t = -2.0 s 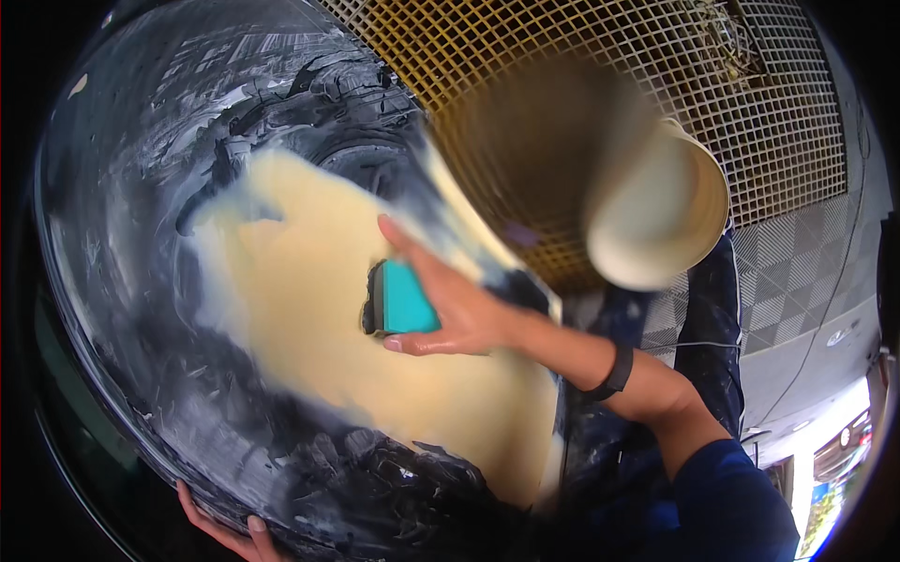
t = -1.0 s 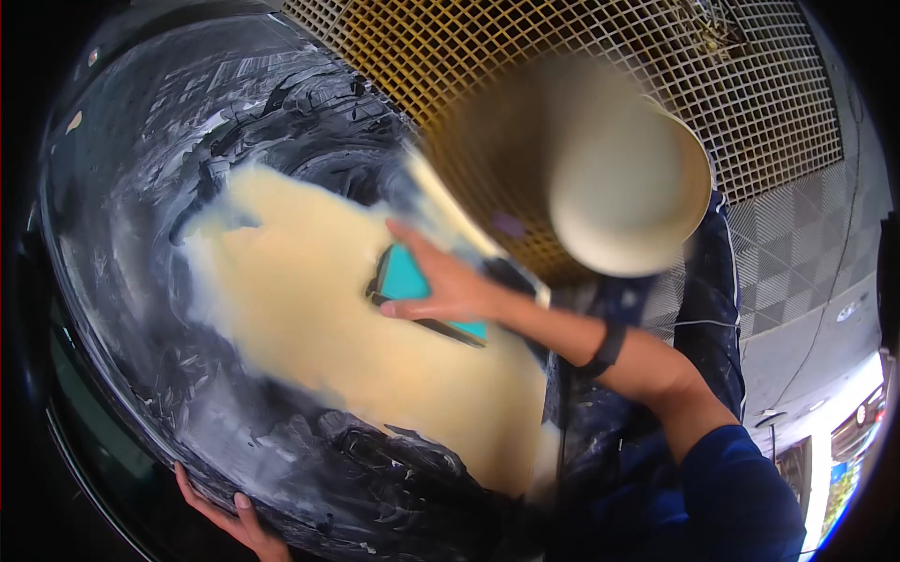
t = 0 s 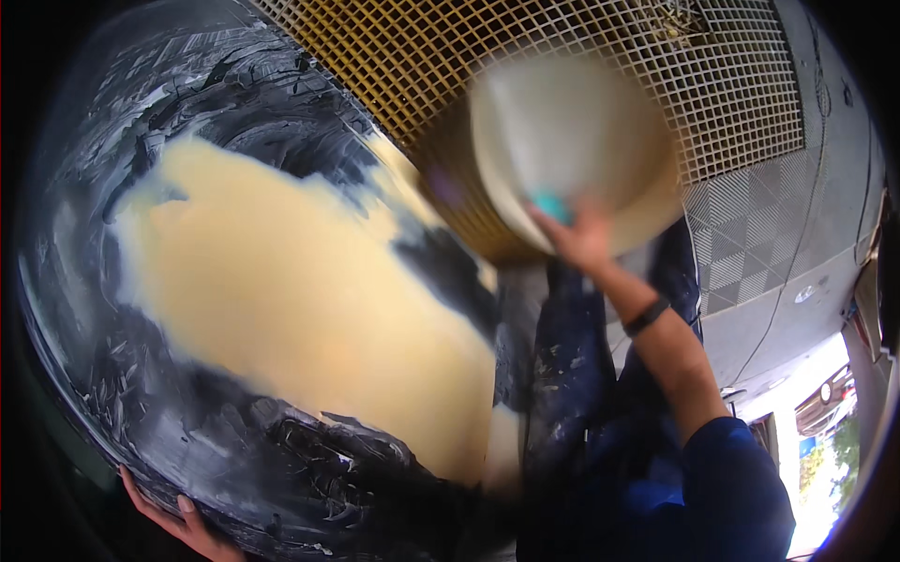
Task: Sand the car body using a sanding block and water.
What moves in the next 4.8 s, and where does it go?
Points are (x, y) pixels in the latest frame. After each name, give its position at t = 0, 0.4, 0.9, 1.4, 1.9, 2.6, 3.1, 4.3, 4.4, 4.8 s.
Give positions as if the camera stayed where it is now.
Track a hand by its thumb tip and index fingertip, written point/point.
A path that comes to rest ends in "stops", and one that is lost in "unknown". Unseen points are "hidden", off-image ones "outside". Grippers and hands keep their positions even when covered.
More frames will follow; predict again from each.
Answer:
teal sanding block: (553, 209) (449, 314) (470, 360) (487, 355) (501, 451) (501, 386) (482, 529) hidden hidden (461, 289)
left hand: (170, 495)/(123, 468) (166, 479)/(121, 455) (157, 477)/(116, 451) (140, 464)/(105, 436) (142, 456)/(105, 430) (147, 447)/(108, 422) (143, 445)/(107, 419) (147, 485)/(113, 448) (146, 492)/(111, 456) unknown
right hand: (540, 191)/(563, 178) (439, 333)/(451, 287) (456, 374)/(471, 328) (478, 369)/(489, 328) (490, 476)/(499, 417) (475, 409)/(485, 331) (483, 547)/(479, 510) (564, 151)/(576, 135) (549, 153)/(564, 137) (455, 304)/(465, 269)

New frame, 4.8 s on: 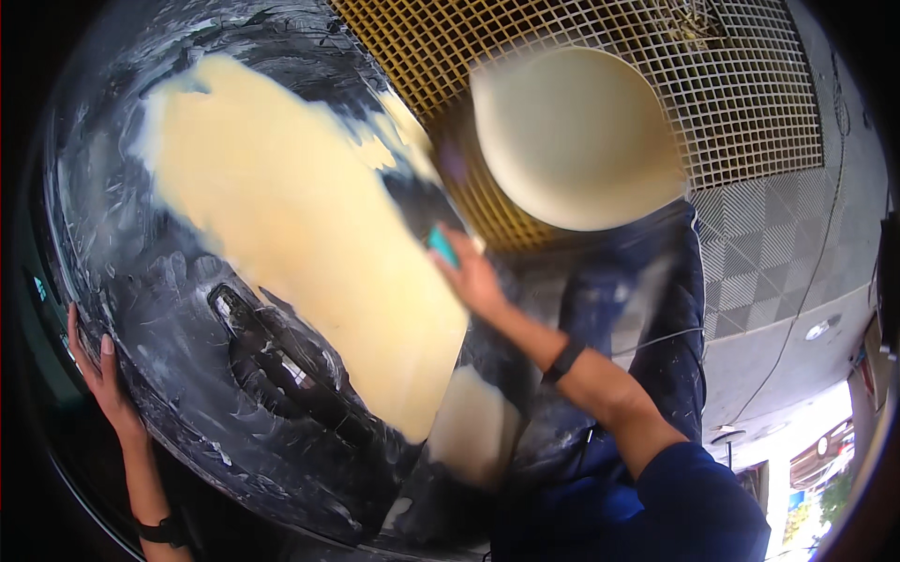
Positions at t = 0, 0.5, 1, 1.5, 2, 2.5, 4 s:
teal sanding block: (443, 247) (423, 239) (431, 343) (440, 339) (339, 376) (199, 360) (168, 310)
right hand: (435, 262)/(449, 228) (413, 284)/(427, 234) (417, 381)/(419, 319) (426, 366)/(432, 299) (336, 417)/(324, 309) (206, 424)/(173, 379) (414, 390)/(429, 323)

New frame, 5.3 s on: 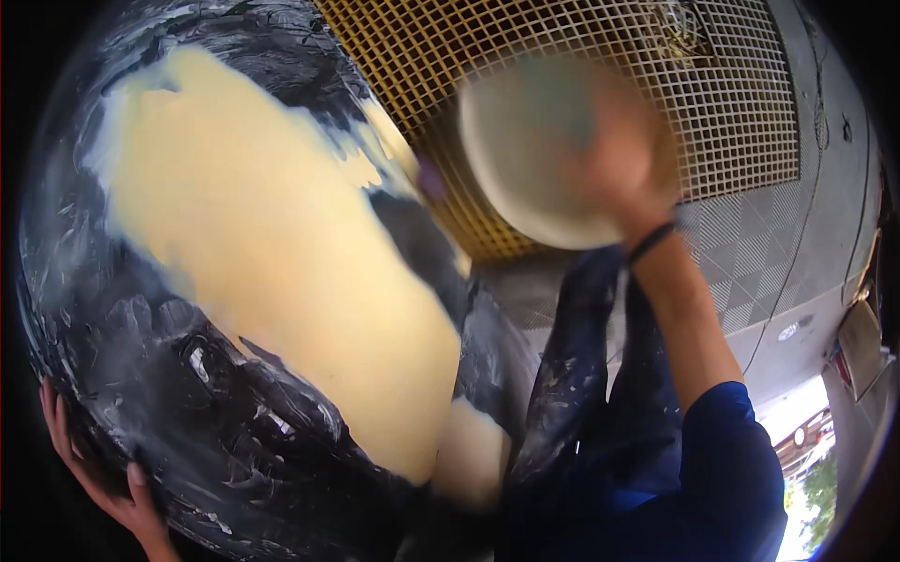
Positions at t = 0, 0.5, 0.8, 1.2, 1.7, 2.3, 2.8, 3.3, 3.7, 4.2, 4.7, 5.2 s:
teal sanding block: (562, 105) (485, 195) (418, 278) (391, 269) (415, 445) (381, 378) (333, 145) (417, 239) (418, 283) (386, 264) (380, 368) (342, 350)
left hand: (126, 461)/(52, 391) (121, 469)/(63, 403) (135, 441)/(79, 379) (134, 457)/(85, 399) (144, 461)/(102, 412) (137, 453)/(98, 409) (148, 462)/(108, 424) (136, 451)/(100, 408) (141, 445)/(103, 408) (136, 437)/(106, 407) (149, 453)/(117, 427) (148, 459)/(114, 430)
right hand: (557, 144)/(574, 109) (523, 144)/(544, 122) (408, 299)/(425, 252) (381, 294)/(393, 238) (408, 475)/(398, 426) (371, 414)/(371, 349) (316, 164)/(338, 115) (424, 300)/(437, 252) (411, 305)/(423, 252) (374, 291)/(386, 230) (369, 409)/(361, 338) (332, 388)/(335, 310)

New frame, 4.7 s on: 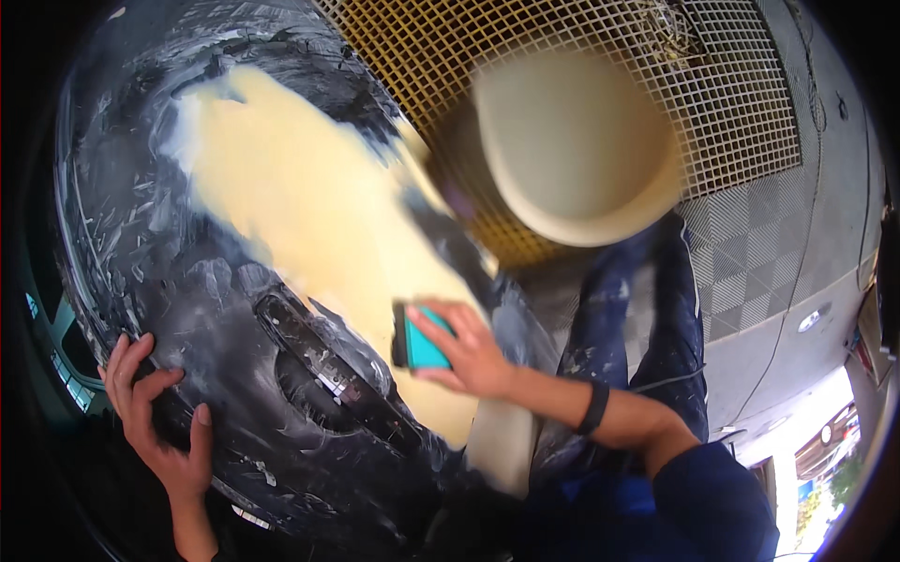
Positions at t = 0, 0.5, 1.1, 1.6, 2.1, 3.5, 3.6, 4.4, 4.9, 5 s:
teal sanding block: (425, 337) (393, 317) (339, 210) (418, 111) hidden (341, 165) (336, 144) (312, 100) (308, 48) (283, 112)
left hand: (198, 401)/(167, 377) (197, 404)/(164, 379) (204, 421)/(181, 405) (204, 415)/(180, 400) (166, 451)/(139, 433) (206, 430)/(184, 417) (207, 425)/(184, 413) (221, 430)/(201, 416) (221, 413)/(204, 398) (222, 415)/(204, 400)
right hand: (412, 378)/(409, 309) (381, 353)/(389, 279) (326, 243)/(341, 179) (416, 129)/(441, 104) (554, 162)/(564, 162) (339, 217)/(347, 157) (337, 172)/(348, 123) (307, 133)/(326, 90) (290, 84)/(311, 50) (276, 138)/(295, 90)

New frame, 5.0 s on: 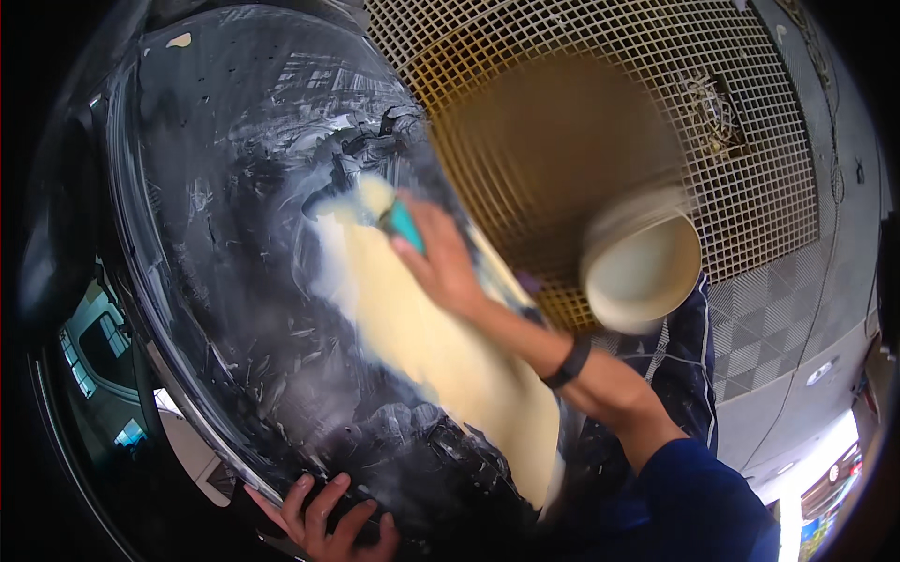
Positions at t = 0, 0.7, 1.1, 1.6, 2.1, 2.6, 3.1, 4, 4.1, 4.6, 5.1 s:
teal sanding block: (404, 225) (393, 328) (335, 178) (304, 217) (605, 286) (530, 252) (376, 192) (324, 136) (326, 152) (371, 297) (438, 251)
left hand: (384, 514)/(372, 506) (387, 525)/(378, 521) (386, 524)/(377, 519) (385, 526)/(371, 524) (353, 525)/(334, 519) (346, 544)/(323, 544) (380, 517)/(366, 515) (379, 505)/(367, 503) (378, 507)/(367, 505) (373, 512)/(360, 510) (367, 507)/(356, 504)
right hand: (399, 253)/(414, 201) (377, 354)/(379, 276) (338, 201)/(355, 141) (307, 257)/(306, 178) (600, 276)/(608, 260) (601, 227)/(609, 229) (365, 223)/(383, 164) (310, 192)/(327, 123) (313, 218)/(327, 146) (378, 361)/(355, 294) (433, 293)/(456, 233)

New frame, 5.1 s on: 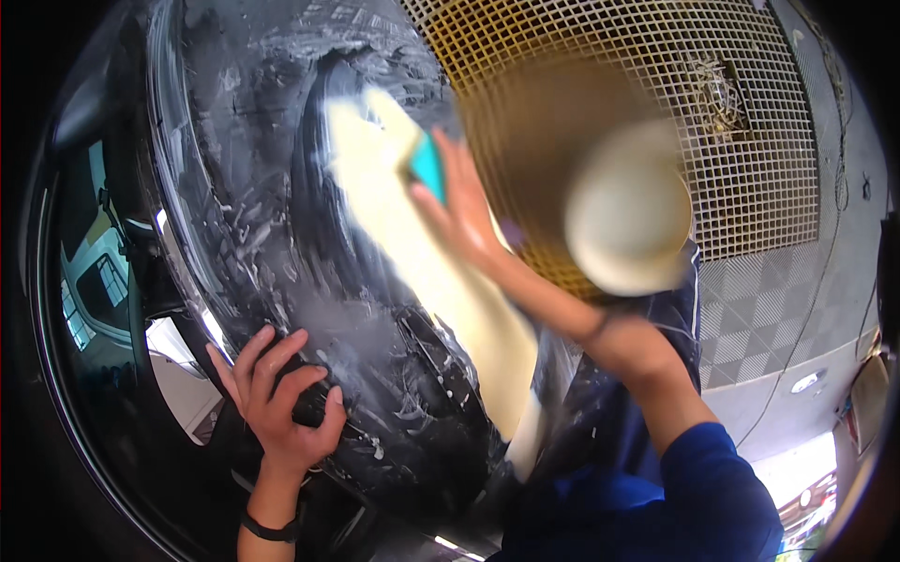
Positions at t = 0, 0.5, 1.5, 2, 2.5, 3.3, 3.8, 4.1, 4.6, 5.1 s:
teal sanding block: (426, 167) (415, 196) (489, 221) (461, 181) (432, 140) (380, 138) (382, 127) (384, 121) (389, 137) (372, 144)
left hand: (323, 393)/(312, 384) (325, 393)/(316, 391) (309, 390)/(290, 374) (264, 379)/(192, 348) (303, 377)/(223, 341) (317, 393)/(238, 349) (313, 387)/(237, 345) (317, 384)/(241, 343) (310, 383)/(238, 342) (313, 393)/(237, 351)
right hand: (418, 204)/(444, 154) (393, 216)/(427, 173) (489, 235)/(506, 204) (610, 215)/(620, 212) (429, 148)/(446, 124) (363, 143)/(383, 101) (373, 144)/(388, 100) (368, 141)/(381, 94) (372, 158)/(375, 105) (374, 175)/(391, 113)

